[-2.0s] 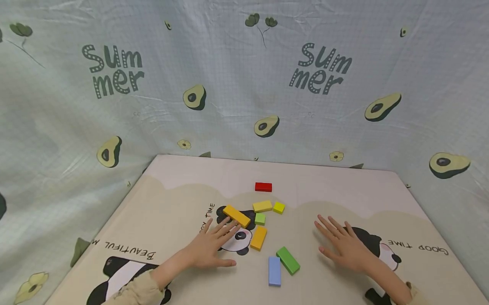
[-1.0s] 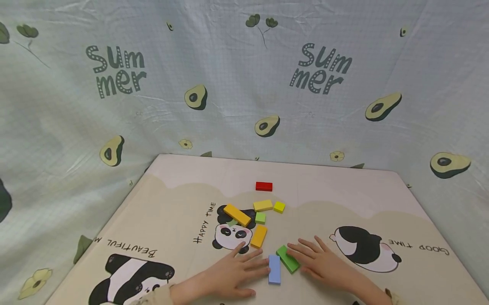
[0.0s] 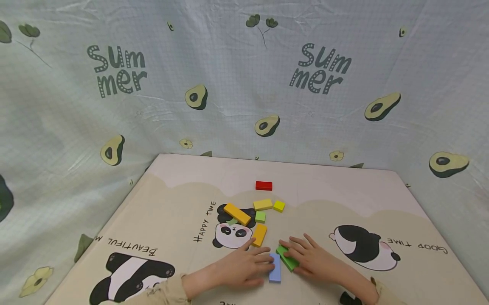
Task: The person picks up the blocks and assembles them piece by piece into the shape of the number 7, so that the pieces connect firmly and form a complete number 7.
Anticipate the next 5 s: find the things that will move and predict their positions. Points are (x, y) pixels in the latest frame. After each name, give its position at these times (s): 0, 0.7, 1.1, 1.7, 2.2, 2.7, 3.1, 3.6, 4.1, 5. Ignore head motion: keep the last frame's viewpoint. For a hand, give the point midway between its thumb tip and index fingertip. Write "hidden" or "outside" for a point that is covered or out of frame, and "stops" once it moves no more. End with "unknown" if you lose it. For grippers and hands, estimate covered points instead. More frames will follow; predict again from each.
green rectangular block: (287, 258) (289, 258) (292, 260) (300, 264) stops
light blue rectangular block: (275, 267) (275, 267) (275, 267) (275, 267) (275, 268) (275, 268) (275, 268) (275, 268) (275, 268) (280, 254)
left hand: (268, 274) (268, 275) (268, 274) (268, 274) (267, 275) (268, 276) (268, 276) (272, 273) (274, 274) (278, 256)
right hand: (285, 263) (285, 262) (286, 262) (292, 264) (294, 267) (295, 267) (299, 266) stops

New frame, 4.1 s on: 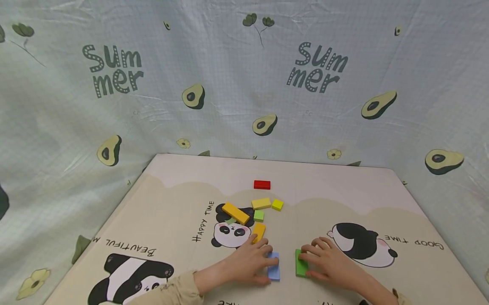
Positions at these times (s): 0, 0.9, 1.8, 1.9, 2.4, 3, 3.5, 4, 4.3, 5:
light blue rectangular block: (274, 266) (278, 253) (294, 238) (295, 238) (297, 237) (299, 240) stops
left hand: (272, 273) (277, 255) (291, 240) (293, 240) (295, 239) (298, 242) (298, 241) (297, 237) (297, 237) (273, 226)
right hand: (298, 266) (299, 266) (299, 266) (299, 266) (299, 266) (298, 267) (297, 266) (296, 259) stops

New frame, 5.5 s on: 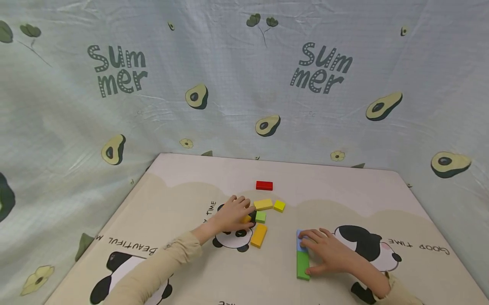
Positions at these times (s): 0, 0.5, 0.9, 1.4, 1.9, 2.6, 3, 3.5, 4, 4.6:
long orange block: (241, 217) (241, 217) (239, 215) (239, 215) (240, 215) (242, 213) (251, 214) (266, 217) (281, 219) (290, 214)
left hand: (251, 218) (242, 215) (240, 216) (241, 217) (241, 217) (242, 217) (251, 217) (265, 220) (278, 222) (289, 218)

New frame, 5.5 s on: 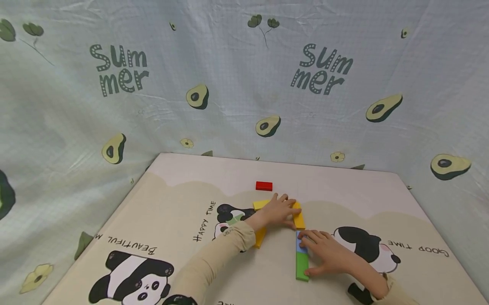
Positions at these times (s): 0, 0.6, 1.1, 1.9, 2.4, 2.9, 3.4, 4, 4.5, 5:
left hand: (296, 220) (297, 222) (299, 222) (297, 221) (296, 219) (293, 220) (282, 209) (267, 205) (261, 206) (257, 207)
right hand: (297, 260) (297, 260) (297, 260) (297, 249) stops

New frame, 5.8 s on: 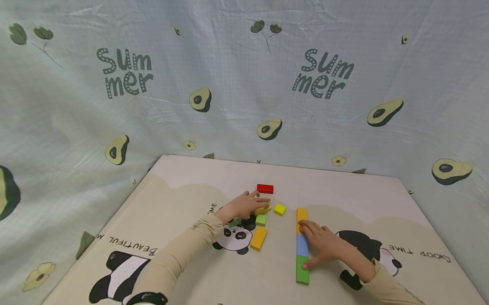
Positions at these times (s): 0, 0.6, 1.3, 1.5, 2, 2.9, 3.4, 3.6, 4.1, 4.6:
pale yellow rectangular block: (263, 208) (261, 207) (258, 204) (259, 203) (272, 199) (296, 197) (302, 199) stops
left hand: (257, 209) (256, 207) (256, 205) (257, 203) (269, 201) (292, 198) (300, 201) stops

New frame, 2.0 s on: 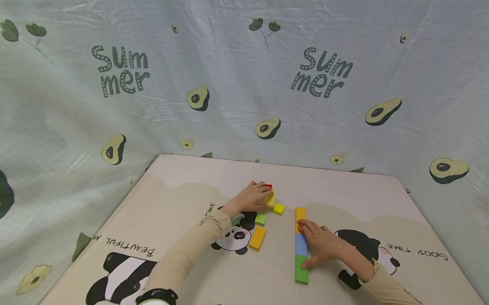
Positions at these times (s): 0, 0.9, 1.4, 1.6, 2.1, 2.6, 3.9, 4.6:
pale yellow rectangular block: (271, 199) (294, 196) (301, 198) stops
left hand: (268, 201) (291, 198) (298, 200) (299, 201) (298, 203) (298, 203) (296, 205) (286, 205)

